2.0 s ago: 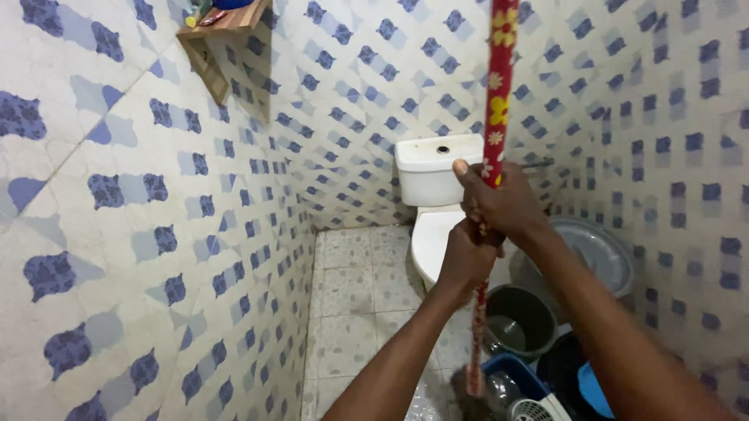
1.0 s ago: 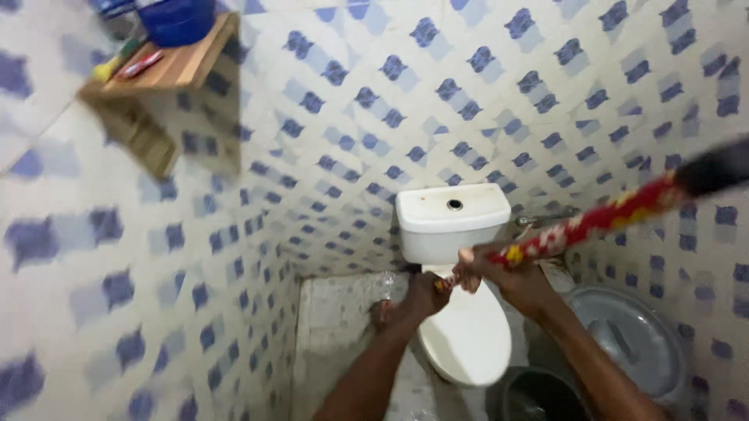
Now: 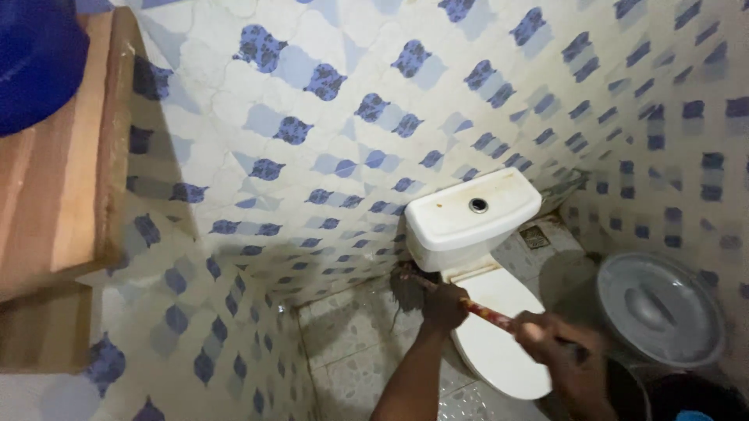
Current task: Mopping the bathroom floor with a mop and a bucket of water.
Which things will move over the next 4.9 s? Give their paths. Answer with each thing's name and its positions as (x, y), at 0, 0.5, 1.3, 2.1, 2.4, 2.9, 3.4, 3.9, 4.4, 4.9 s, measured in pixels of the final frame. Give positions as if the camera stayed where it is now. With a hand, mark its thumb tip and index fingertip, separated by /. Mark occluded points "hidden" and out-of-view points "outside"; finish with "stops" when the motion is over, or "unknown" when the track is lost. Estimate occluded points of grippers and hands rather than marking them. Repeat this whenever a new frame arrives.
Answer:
string mop with red floral handle: (470, 305) (412, 311) (441, 331) (486, 303) (466, 303) (426, 348) (510, 324) (455, 302) (390, 328) (488, 337)
left hand: (465, 298)/(463, 301) (417, 311)/(411, 311) (430, 329)/(424, 323) (477, 307)/(477, 307) (457, 310)/(457, 306) (419, 344)/(417, 339) (499, 324)/(497, 320) (454, 304)/(455, 299) (392, 327)/(391, 319) (481, 339)/(471, 332)
right hand: (528, 327)/(539, 352) (486, 312)/(507, 331) (546, 348)/(546, 365) (583, 323)/(604, 339) (546, 316)/(572, 329) (513, 367)/(534, 374) (633, 370)/(630, 362) (514, 320)/(528, 319) (440, 333)/(472, 328) (606, 344)/(629, 359)

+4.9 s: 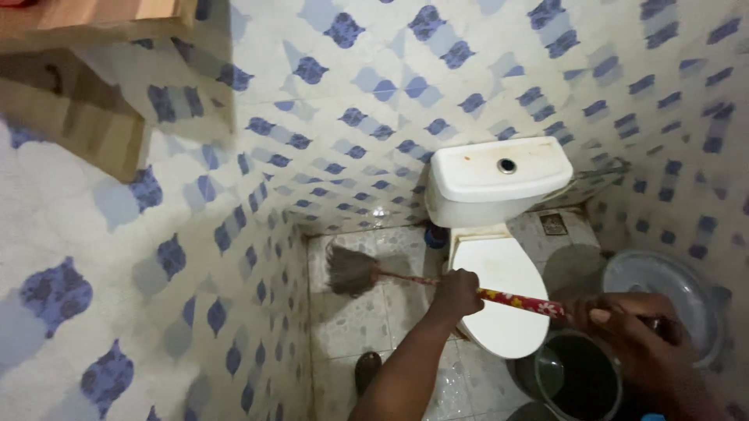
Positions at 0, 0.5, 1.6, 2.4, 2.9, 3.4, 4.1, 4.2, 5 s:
string mop with red floral handle: (483, 294) (486, 284) (494, 298) (506, 409) outside outside outside outside outside
left hand: (476, 300)/(468, 291) (476, 295)/(475, 289) (491, 303)/(487, 303) (484, 385)/(476, 377) outside outside outside outside outside
right hand: (601, 313)/(620, 333) (581, 282)/(598, 297) (581, 307)/(584, 300) outside outside outside outside outside outside

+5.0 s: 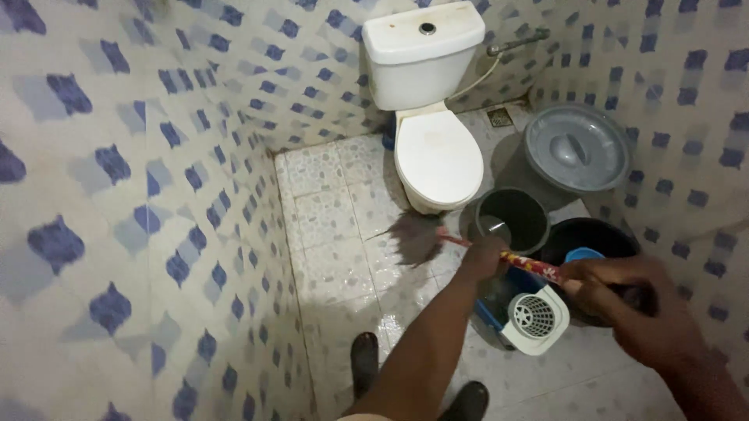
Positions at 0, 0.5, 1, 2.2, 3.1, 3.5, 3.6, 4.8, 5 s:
string mop with red floral handle: (508, 256) (572, 283) (568, 305) (403, 381) (444, 412) outside outside outside outside
left hand: (507, 266)/(504, 257) (561, 291)/(555, 286) (546, 302)/(538, 297) (410, 357)/(403, 350) (445, 391)/(441, 378) outside outside (413, 394)/(415, 389) (408, 383)/(410, 377)
right hand: (578, 278)/(581, 292) (745, 291)/(748, 304) (728, 340)/(735, 351) (517, 370)/(514, 373) outside outside outside outside outside

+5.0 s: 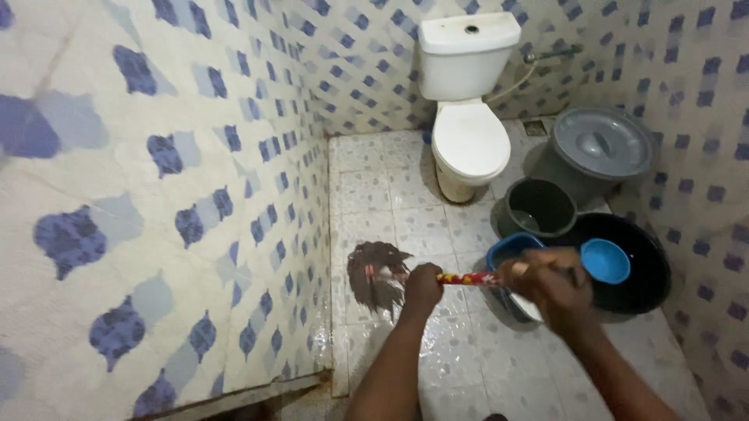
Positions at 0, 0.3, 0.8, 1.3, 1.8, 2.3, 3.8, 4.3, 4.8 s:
string mop with red floral handle: (446, 278) (429, 284) (394, 242) (387, 231) (494, 264) (542, 286) (548, 278) (447, 258) (463, 274)
left hand: (438, 280)/(439, 275) (425, 289)/(423, 287) (400, 243)/(396, 247) (393, 240)/(391, 241) (482, 265)/(478, 264) (527, 270)/(517, 271) (528, 282)/(527, 275) (437, 260)/(438, 255) (454, 280)/(452, 277)
right hand: (519, 264)/(526, 281) (508, 213)/(529, 232) (406, 229)/(413, 235) (383, 164)/(395, 166) (548, 217)/(561, 226) (584, 252)/(599, 267) (656, 213)/(665, 245) (505, 241)/(535, 257) (553, 242)/(557, 237)

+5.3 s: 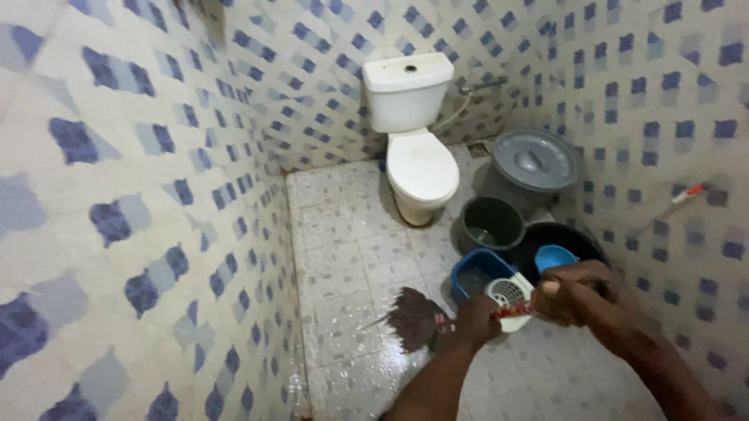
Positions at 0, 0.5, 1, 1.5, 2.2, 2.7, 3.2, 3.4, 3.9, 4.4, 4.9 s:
string mop with red floral handle: (500, 313) (414, 297) (389, 293) (374, 295) (391, 296) (363, 251) (373, 206) (373, 205) (367, 164) (347, 131) (363, 136)
left hand: (495, 318)/(491, 315) (414, 307)/(413, 305) (392, 298)/(391, 291) (376, 299)/(374, 300) (391, 299)/(389, 299) (367, 261)/(365, 262) (373, 225)/(370, 222) (376, 227)/(372, 226) (369, 187)/(365, 184) (352, 149)/(351, 149) (368, 157)/(367, 158)
right hand: (555, 277)/(557, 293) (447, 271)/(466, 285) (436, 255)/(457, 268) (403, 250)/(425, 268) (425, 205)/(451, 224) (389, 212)/(393, 232) (399, 128)/(411, 143) (398, 108)/(418, 117) (401, 81)/(417, 88) (392, 99)/(405, 101) (401, 48)/(415, 56)

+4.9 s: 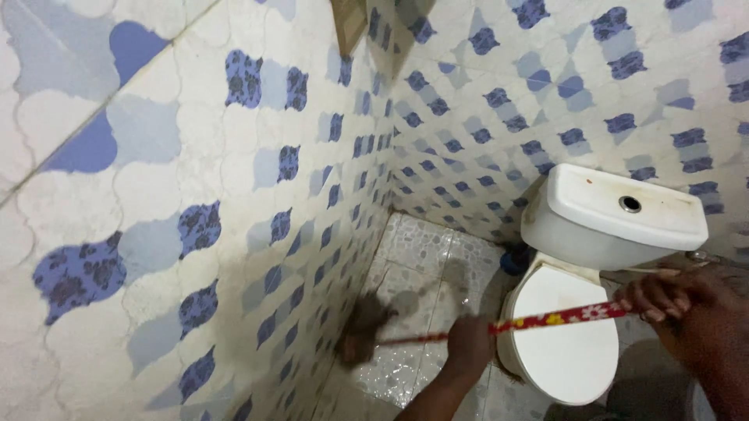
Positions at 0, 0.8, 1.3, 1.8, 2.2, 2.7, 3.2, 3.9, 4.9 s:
string mop with red floral handle: (495, 327) (483, 251) (535, 282) (568, 300) (505, 266) (508, 267) (564, 293) (493, 248) (532, 268)
left hand: (486, 336)/(483, 332) (472, 263)/(473, 256) (515, 282)/(511, 280) (547, 299)/(546, 302) (486, 267)/(485, 266) (492, 270)/(490, 266) (553, 294)/(544, 291) (460, 232)/(465, 240) (512, 250)/(502, 254)
right hand: (660, 272)/(681, 307) (591, 254)/(597, 272) (646, 377)/(673, 405) (692, 402)/outside (612, 351)/(635, 365) (576, 353)/(596, 353) (618, 385)/(652, 388) (556, 248)/(543, 280) (578, 328)/(620, 363)

